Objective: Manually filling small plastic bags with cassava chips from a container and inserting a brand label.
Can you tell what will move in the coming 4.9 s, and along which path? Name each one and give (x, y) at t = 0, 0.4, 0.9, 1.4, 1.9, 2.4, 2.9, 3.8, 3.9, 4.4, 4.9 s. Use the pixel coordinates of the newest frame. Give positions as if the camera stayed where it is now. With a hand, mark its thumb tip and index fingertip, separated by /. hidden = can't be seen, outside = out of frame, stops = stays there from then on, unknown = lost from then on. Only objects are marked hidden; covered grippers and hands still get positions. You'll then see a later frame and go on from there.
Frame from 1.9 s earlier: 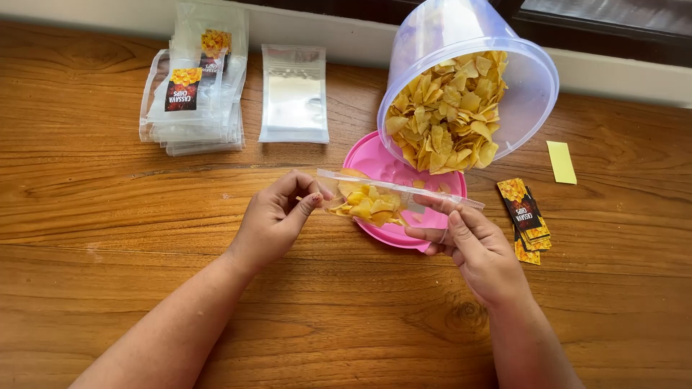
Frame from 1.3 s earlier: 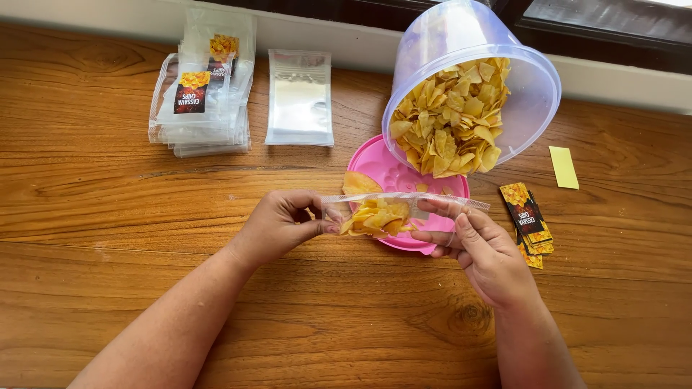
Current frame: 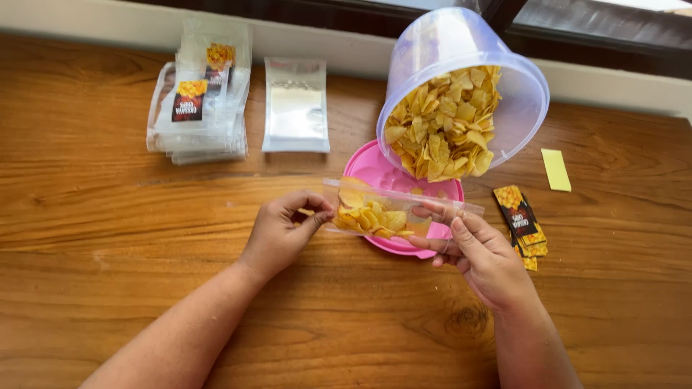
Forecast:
left hand: (333, 212)/(332, 207) (334, 212)/(336, 217) (337, 217)/(341, 209) (339, 229)/(340, 218) (338, 227)/(347, 213) (334, 223)/(342, 214) (333, 213)/(328, 209) (329, 212)/(341, 209) (328, 211)/(340, 205) (338, 219)/(334, 205) (328, 211)/(328, 208)

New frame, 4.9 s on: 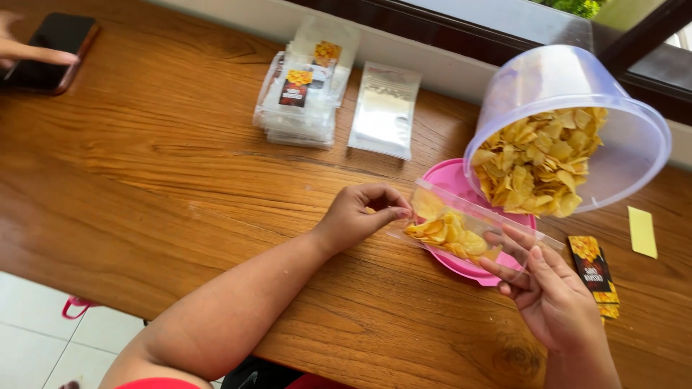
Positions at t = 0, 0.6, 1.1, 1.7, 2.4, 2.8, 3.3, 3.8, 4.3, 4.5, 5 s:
clear plastic bag with label and chips: (470, 233) (473, 233) (474, 229) (471, 230) (478, 261) (458, 281) (440, 306) (440, 300) (444, 305) (422, 296) (398, 279)
left hand: (409, 213)/(408, 211) (408, 214)/(410, 213) (405, 208)/(403, 210) (403, 206)/(399, 210) (399, 231)/(448, 255) (425, 306)/(448, 219) (441, 336)/(471, 280) (450, 332)/(478, 282) (452, 330)/(474, 291) (438, 305)/(465, 276) (387, 249)/(450, 246)
right hand: (532, 250)/(503, 230) (532, 250)/(506, 228) (528, 260)/(511, 241) (525, 263)/(511, 232) (525, 288)/(542, 289) (505, 301)/(495, 289) (464, 338)/(451, 318) (475, 335)/(467, 315) (456, 338)/(436, 316) (534, 298)/(525, 283) (550, 210)/(577, 191)

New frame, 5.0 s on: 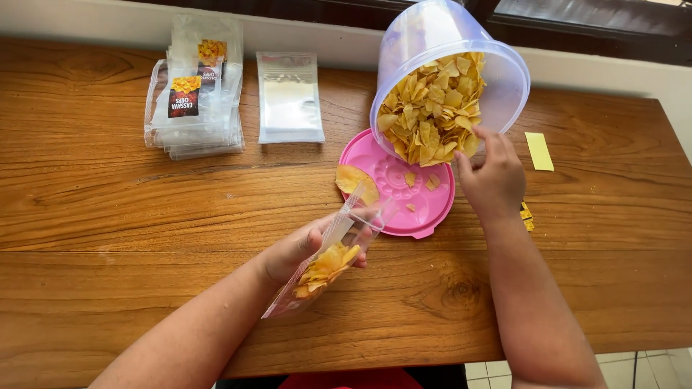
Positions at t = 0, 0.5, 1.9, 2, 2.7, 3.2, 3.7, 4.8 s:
clear plastic bag with label and chips: (330, 259) (332, 257) (340, 280) (338, 279) (338, 267) (335, 252) (335, 249) (347, 273)
small cassava chip: hidden (458, 108) (362, 287) (360, 286) (359, 272) hidden hidden hidden
left hand: (306, 236)/(375, 213) (317, 233)/(379, 210) (357, 256)/(382, 260) (357, 256)/(380, 260) (341, 231)/(379, 236) (334, 204)/(373, 214) (328, 199)/(378, 217) (361, 226)/(400, 242)
right hand: (457, 154)/(474, 131) (458, 116)/(462, 106) (372, 281)/(383, 287) (373, 275)/(389, 289) (398, 226)/(400, 230) (404, 139)/(428, 95) (410, 122)/(402, 101) (420, 221)/(418, 192)

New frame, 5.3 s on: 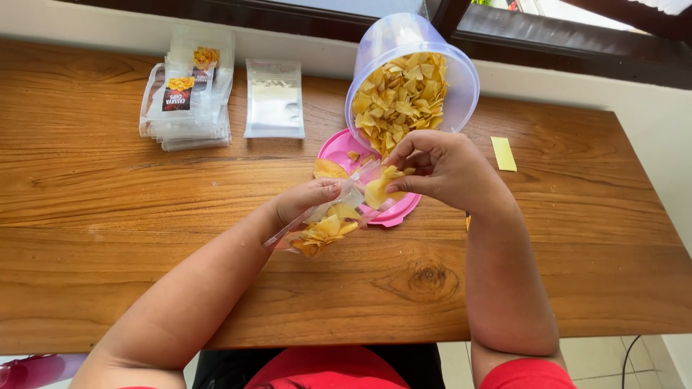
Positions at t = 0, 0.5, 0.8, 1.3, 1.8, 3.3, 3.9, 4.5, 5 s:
clear plastic bag with label and chips: (327, 223) (318, 211) (323, 216) (324, 204) (321, 203) (326, 202) (291, 169) (319, 159) (329, 162)
large oval cassava chip: (330, 170) (330, 170) (330, 170) (330, 170) (330, 170) (330, 170) (340, 171) (390, 120) (385, 142)
pinch of cassava chips: (383, 187) (356, 180) (346, 194) (346, 194) (340, 195) hidden hidden hidden hidden
left hand: (339, 188)/(367, 200) (328, 190)/(358, 188) (335, 194)/(361, 199) (333, 190)/(367, 190) (329, 174)/(367, 186) (324, 183)/(372, 179) (267, 132)/(326, 134) (334, 178)/(331, 124) (354, 183)/(313, 124)
right hand: (387, 192)/(391, 166) (367, 178)/(370, 171) (373, 184)/(357, 181) (369, 185)/(370, 179) (370, 188)/(359, 180) (396, 134)/(383, 142) (343, 190)/(337, 160) (410, 142)/(401, 128) (390, 159)/(390, 131)

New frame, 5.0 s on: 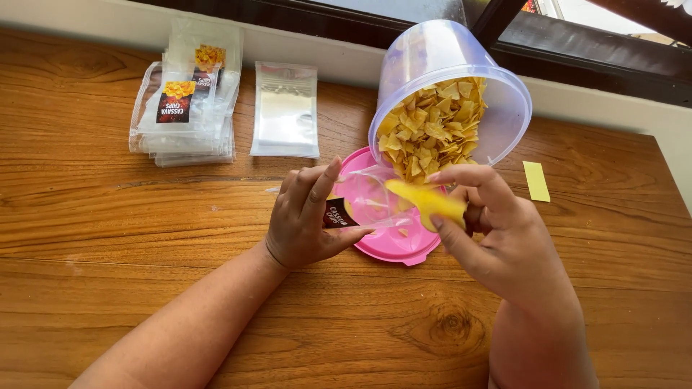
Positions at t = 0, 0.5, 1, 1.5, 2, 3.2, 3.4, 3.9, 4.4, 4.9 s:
clear plastic bag with label and chips: (351, 207) (356, 215) (357, 215) (348, 209) (352, 217) (322, 197) (319, 200) (356, 179) (366, 191) (355, 180)
large oval cassava chip: (428, 201) (414, 230) (387, 214) (353, 205) hidden hidden hidden hidden hidden hidden
left hand: (378, 230)/(336, 164) (369, 228)/(340, 196) (368, 222)/(343, 200) (357, 209)/(350, 199) (368, 223)/(358, 206) (354, 210)/(367, 200) (355, 214)/(371, 210) (347, 193)/(272, 133) (332, 199)/(297, 140) (361, 223)/(296, 133)
right hand: (432, 220)/(435, 187) (422, 239)/(429, 246) (382, 215)/(403, 223) (358, 203)/(375, 214) (366, 213)/(369, 216) (360, 215)/(358, 225) (365, 212)/(352, 204) (384, 197)/(392, 183) (384, 212)/(385, 209) (380, 204)/(382, 208)

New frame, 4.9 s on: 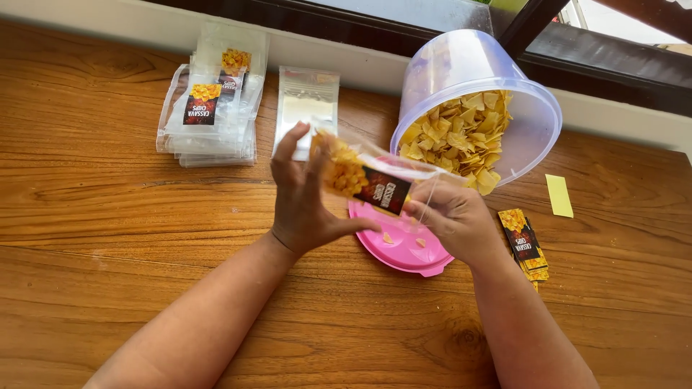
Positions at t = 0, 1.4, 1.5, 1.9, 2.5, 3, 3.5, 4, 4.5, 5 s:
clear plastic bag with label and chips: (381, 182) (344, 211) (343, 212) (345, 214) (344, 204) (399, 184) (415, 186) (402, 217) (402, 227) (413, 198)
left hand: (385, 225)/(328, 134) (395, 228)/(401, 206) (393, 228)/(401, 209) (388, 229)/(400, 211) (397, 233)/(403, 205) (342, 168)/(332, 138) (347, 173)/(344, 164) (341, 171)/(340, 155) (344, 175)/(348, 161) (345, 168)/(349, 158)
right hand: (405, 207)/(406, 211) (389, 233)/(405, 239) (392, 233)/(404, 238) (389, 233)/(398, 239) (392, 228)/(395, 226) (426, 196)/(428, 186) (443, 178)/(448, 177) (415, 245)/(422, 239) (440, 272)/(438, 252) (425, 208)/(436, 199)

